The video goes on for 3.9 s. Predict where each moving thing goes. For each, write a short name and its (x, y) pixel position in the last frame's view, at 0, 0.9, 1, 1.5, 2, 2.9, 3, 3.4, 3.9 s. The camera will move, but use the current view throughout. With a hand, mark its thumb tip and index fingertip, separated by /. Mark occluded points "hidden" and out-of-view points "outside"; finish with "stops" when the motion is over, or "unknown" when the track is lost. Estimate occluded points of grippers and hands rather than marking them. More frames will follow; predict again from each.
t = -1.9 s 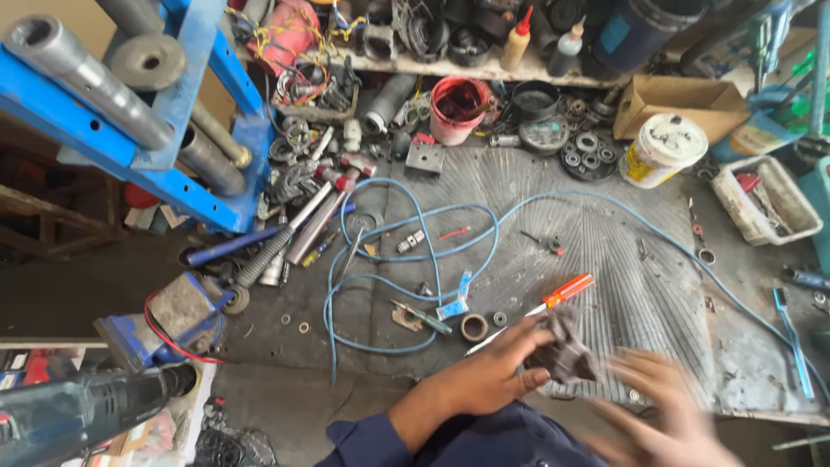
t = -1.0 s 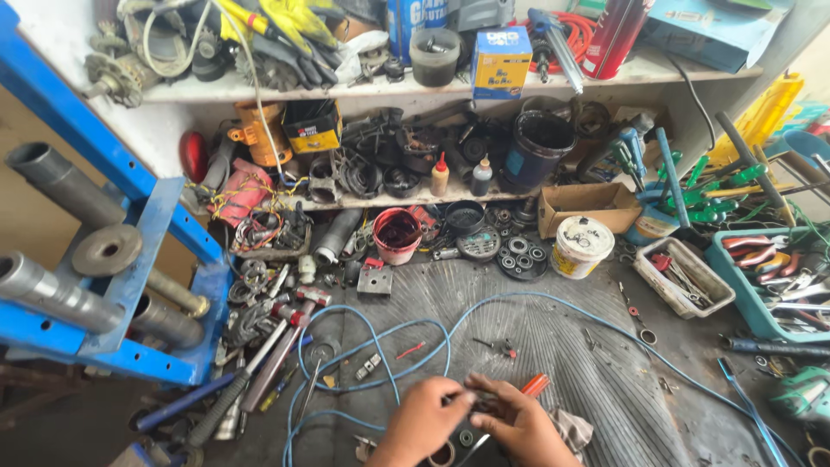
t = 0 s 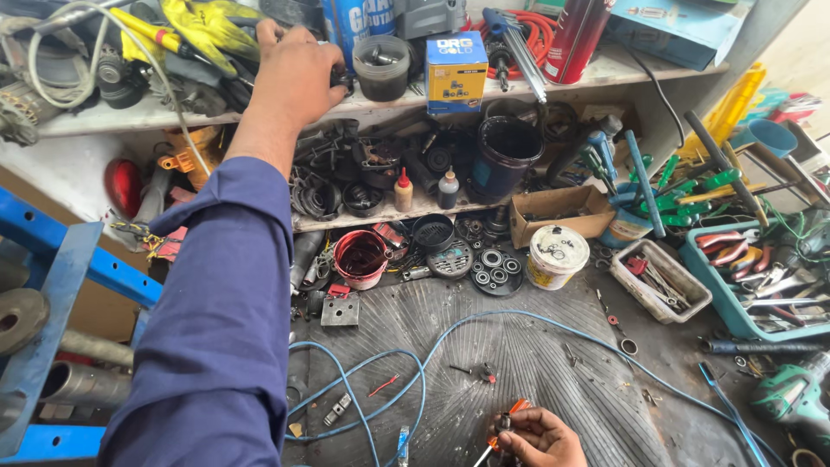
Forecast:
small dark metal bushing: (503, 422) (493, 422) (495, 418) (479, 404) (487, 409) (493, 411) hidden hidden hidden
round metal gear with bearing: (341, 79) (335, 86) (337, 97) (456, 380) (474, 404) (480, 404) (452, 371) (335, 90) (336, 92)
left hand: (356, 87)/(352, 58) (331, 89)/(331, 85) (328, 96)/(326, 96) (443, 373)/(443, 369) (466, 417)/(455, 412) (487, 420)/(472, 383) (461, 382)/(446, 349) (347, 104)/(335, 72) (311, 96)/(307, 71)
right hand: (503, 427)/(506, 412) (499, 427)/(494, 410) (502, 423)/(498, 406) (491, 432)/(493, 401) (487, 433)/(497, 402) (503, 420)/(497, 409) (511, 426)/(508, 406) (501, 434)/(507, 409) (511, 445)/(514, 430)

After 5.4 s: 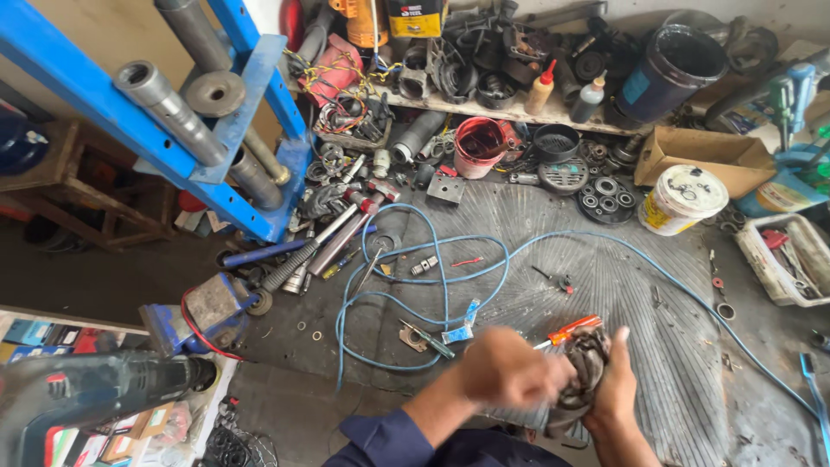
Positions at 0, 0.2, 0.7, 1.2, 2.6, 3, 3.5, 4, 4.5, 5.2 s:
brown checked rag: (580, 374) (577, 382) (559, 380) (600, 388) (757, 407) (744, 458) (711, 431) (684, 409) (668, 409) (667, 408)
left hand: (556, 378)/(559, 377) (438, 272)/(427, 250) (354, 177)/(349, 151) (593, 415)/(584, 371) (695, 383)/(675, 351) (701, 429)/(689, 382) (628, 419)/(626, 406) (460, 337)/(475, 318) (443, 348)/(443, 345) (497, 344)/(498, 348)
right hand: (629, 335)/(586, 336) (611, 348)/(591, 343) (559, 389)/(585, 365) (604, 378)/(624, 358) (816, 453)/(663, 371) (702, 442)/(721, 395) (691, 406)/(689, 376) (650, 410)/(658, 367) (651, 397)/(662, 367) (658, 396)/(664, 383)

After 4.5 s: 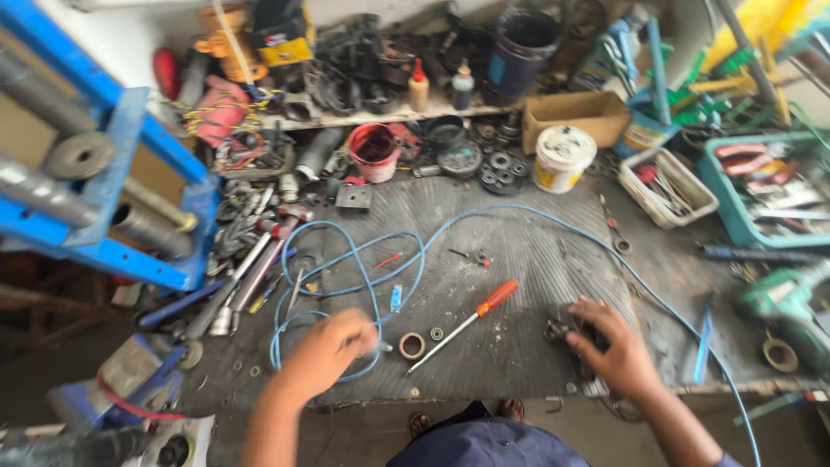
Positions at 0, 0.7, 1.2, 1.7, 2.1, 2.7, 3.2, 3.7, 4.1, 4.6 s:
brown checked rag: (576, 342) (577, 342) (578, 330) (636, 337) (636, 337) (649, 348) (597, 340) (583, 330) (542, 340) (555, 384)
blue toothbrush: (704, 341) (704, 341) (704, 341) (704, 341) (704, 341) (704, 341) (691, 310) (695, 289) (681, 256) (673, 259)
left hand: (369, 345)/(369, 343) (429, 329)/(431, 333) (433, 208)/(428, 186) (625, 404)/(653, 366) (695, 399)/(720, 354) (620, 365)/(621, 336) (574, 354)/(572, 326) (550, 328)/(542, 326) (494, 328)/(507, 318) (523, 350)/(548, 345)
right hand: (569, 338)/(573, 308) (575, 335)/(579, 322) (575, 328)/(580, 320) (665, 278)/(655, 262) outside (685, 370)/(666, 329) (702, 380)/(719, 352) (708, 309)/(717, 307) (717, 284)/(724, 263) (730, 395)/(776, 409)

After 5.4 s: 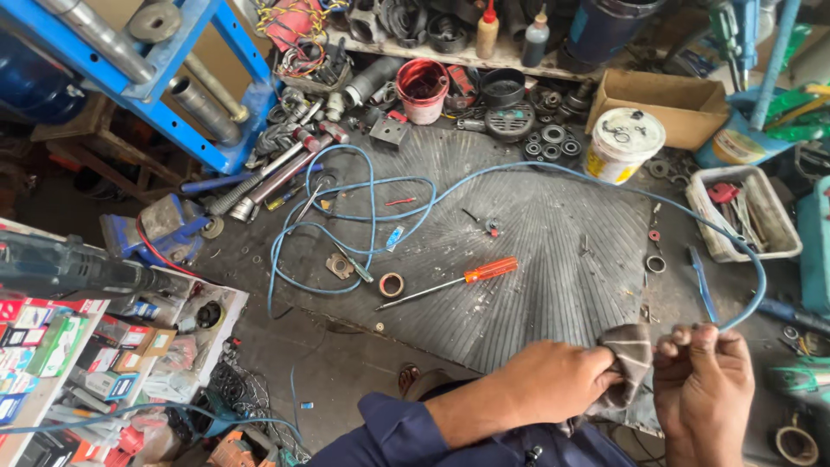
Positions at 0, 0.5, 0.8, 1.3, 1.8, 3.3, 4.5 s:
brown checked rag: (622, 368) (511, 310) (511, 310) (511, 310) (511, 310) (511, 310) (518, 310)
long blue cable: (434, 202) (435, 205) (433, 201) (433, 201) (433, 201) (433, 201) (355, 131)
left hand: (615, 382)/(596, 371) (412, 275)/(418, 264) (340, 279)/(322, 251) (335, 279)/(326, 271) (336, 221)/(336, 208) (308, 251)/(303, 227) (233, 116)/(247, 96)
right hand: (725, 332)/(720, 344) (733, 343)/(768, 350) (634, 327)/(665, 321) (448, 333)/(471, 289) (446, 330)/(470, 292) (450, 327)/(472, 290) (494, 326)/(512, 299)

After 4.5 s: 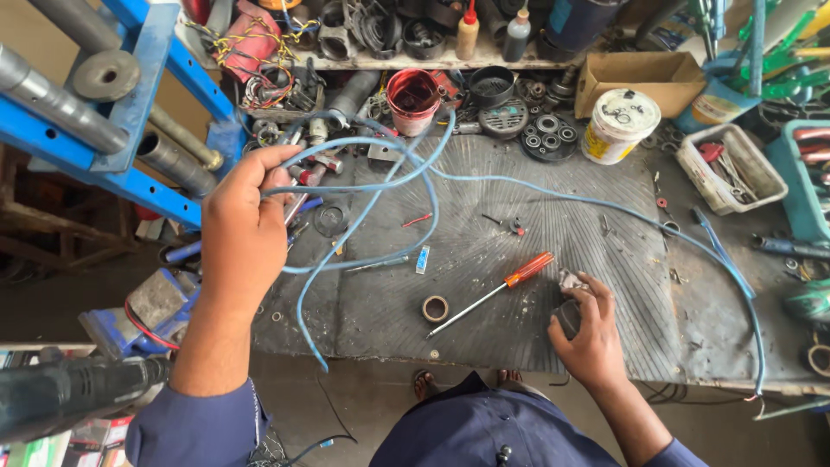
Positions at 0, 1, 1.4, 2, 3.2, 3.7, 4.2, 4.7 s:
brown checked rag: (572, 301) (663, 297) (631, 381) outside (600, 354) (621, 301) stops
long blue cable: (421, 166) (458, 381) (411, 452) outside hidden hidden hidden hidden
left hand: (284, 175)/(296, 151) (422, 387)/(433, 386) outside/(328, 448) outside (591, 381)/(594, 381) (614, 235)/(606, 225) (601, 231)/(598, 218) (624, 249)/(615, 239)
right hand: (556, 322)/(571, 293) (673, 252)/(648, 255) (604, 361)/(580, 364) outside (596, 354)/(601, 332) (602, 331)/(601, 298) (607, 331)/(615, 305) (645, 309)/(657, 291)

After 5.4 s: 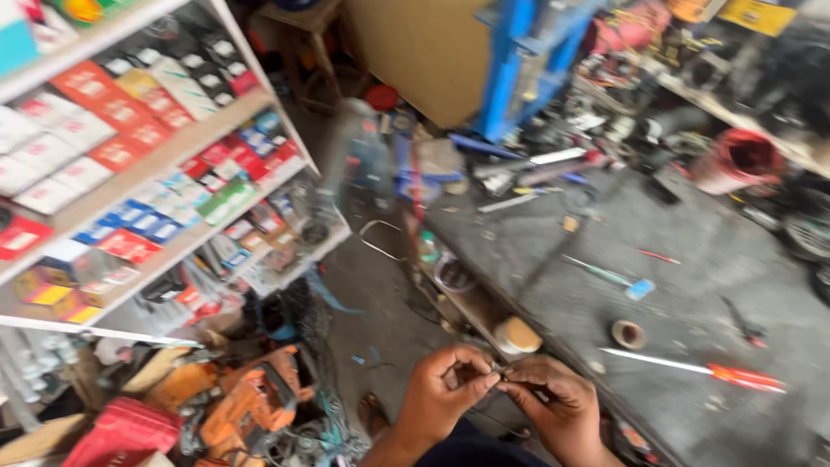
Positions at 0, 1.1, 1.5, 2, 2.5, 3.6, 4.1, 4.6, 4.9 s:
orange-handled screwdriver: (700, 370) (700, 370) (700, 370) (700, 370) (700, 370) (700, 370) (709, 391) (620, 202) (452, 112)
small screw: (499, 372) (276, 151) (320, 77) hidden hidden hidden hidden hidden hidden
left hand: (489, 378)/(485, 369) (277, 166)/(280, 160) (329, 102)/(327, 80) (347, 101)/(348, 82) (339, 114)/(351, 99) (364, 141)/(364, 136) (354, 103)/(372, 92) (347, 76)/(371, 73) (346, 86)/(358, 84)
right hand: (505, 389)/(512, 377) (332, 203)/(337, 190) (302, 196)/(317, 185) (335, 284)/(349, 295) (301, 244)/(347, 260) (657, 324)/(652, 344) (638, 349)/(640, 371) (490, 98)/(518, 72) (343, 33)/(353, 16)

